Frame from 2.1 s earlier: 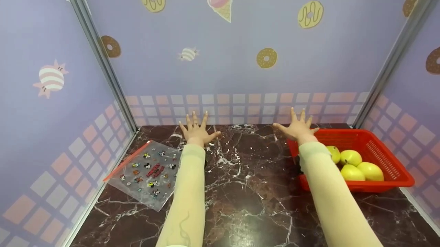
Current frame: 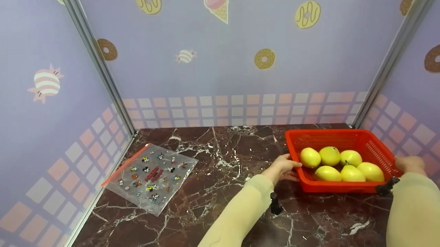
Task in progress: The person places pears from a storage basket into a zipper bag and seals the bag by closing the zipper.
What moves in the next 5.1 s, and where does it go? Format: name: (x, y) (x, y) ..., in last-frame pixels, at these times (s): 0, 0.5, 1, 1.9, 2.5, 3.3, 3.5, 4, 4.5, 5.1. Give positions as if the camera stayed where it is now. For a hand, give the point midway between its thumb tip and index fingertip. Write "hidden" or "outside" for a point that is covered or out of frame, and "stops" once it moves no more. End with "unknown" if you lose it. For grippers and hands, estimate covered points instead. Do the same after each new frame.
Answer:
red plastic basket: (343, 160) (329, 161) (298, 163) (261, 166) stops
clear printed zipper bag: (150, 177) (150, 177) (150, 177) (150, 177) (150, 177) (150, 177) (150, 177) (152, 175) (153, 178) (159, 179)
left hand: (297, 158) (282, 158) (249, 159) (212, 163) (212, 163) (190, 154) (173, 152) (165, 158) (170, 159) (180, 165)

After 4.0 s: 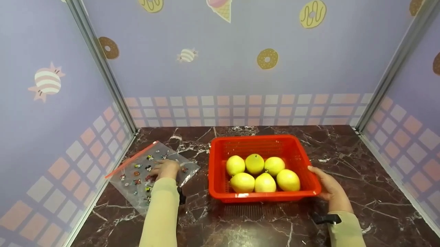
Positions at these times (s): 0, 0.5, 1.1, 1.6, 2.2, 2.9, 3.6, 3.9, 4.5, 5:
clear printed zipper bag: (152, 175) (153, 178) (159, 179) (164, 180) (164, 183) (163, 183) (163, 182) (164, 179) (178, 168) (184, 170)
left hand: (166, 158) (170, 159) (180, 165) (185, 175) (194, 172) (199, 170) (191, 170) (188, 166) (193, 148) (201, 149)
right hand: (301, 166) (301, 166) (301, 166) (301, 166) (301, 166) (301, 166) (302, 166) (302, 166) (303, 155) (233, 150)

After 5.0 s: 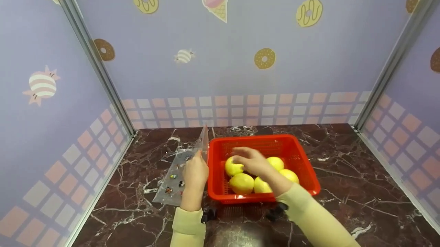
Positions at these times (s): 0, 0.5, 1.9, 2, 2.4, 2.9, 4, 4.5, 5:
clear printed zipper bag: (182, 172) (189, 171) (202, 164) (202, 164) (206, 165) stops
left hand: (199, 150) (206, 154) (187, 148) (190, 146) (194, 145) stops
right hand: (231, 150) (206, 158) (228, 151) (226, 151) (223, 148) (227, 147) (251, 181) (256, 185) (257, 184)

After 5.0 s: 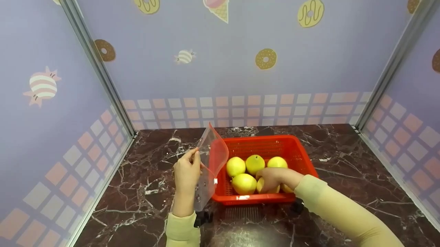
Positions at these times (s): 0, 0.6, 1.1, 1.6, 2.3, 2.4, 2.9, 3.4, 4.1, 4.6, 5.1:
clear printed zipper bag: (208, 167) (208, 166) (207, 167) (207, 167) (208, 167) (208, 167) (207, 173) (203, 176) stops
yellow pear: (267, 185) (268, 179) (266, 169) (257, 160) (233, 143) (228, 143) (210, 149) (210, 157) (198, 182) (196, 187) (196, 187)
right hand: (259, 185) (257, 177) (255, 167) (246, 155) (223, 138) (218, 138) (201, 144) (201, 153) (198, 155) (201, 154) (208, 152)

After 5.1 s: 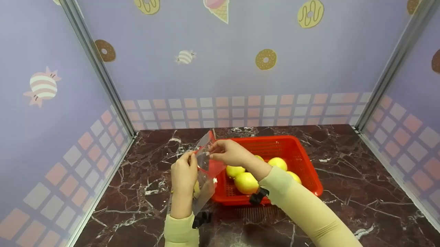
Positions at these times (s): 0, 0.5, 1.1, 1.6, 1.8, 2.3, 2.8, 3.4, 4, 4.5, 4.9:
right hand: (208, 152) (214, 151) (226, 150) (238, 152) (240, 156) (234, 170) (234, 179) (236, 185) (237, 184) (236, 183) (235, 179)

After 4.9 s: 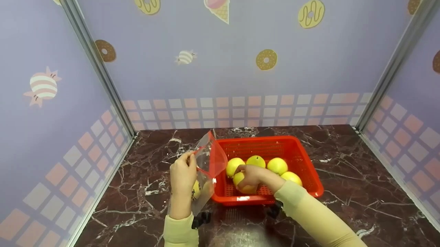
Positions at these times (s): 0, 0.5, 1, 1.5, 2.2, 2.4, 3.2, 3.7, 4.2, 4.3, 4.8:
yellow pear: (245, 182) (245, 179) (244, 173) (245, 168) (243, 156) (241, 154) (220, 151) (209, 160) (204, 162) (203, 165) (199, 182)
right hand: (236, 180) (234, 175) (234, 168) (234, 160) (234, 147) (232, 144) (210, 143) (199, 152) (196, 158) stops

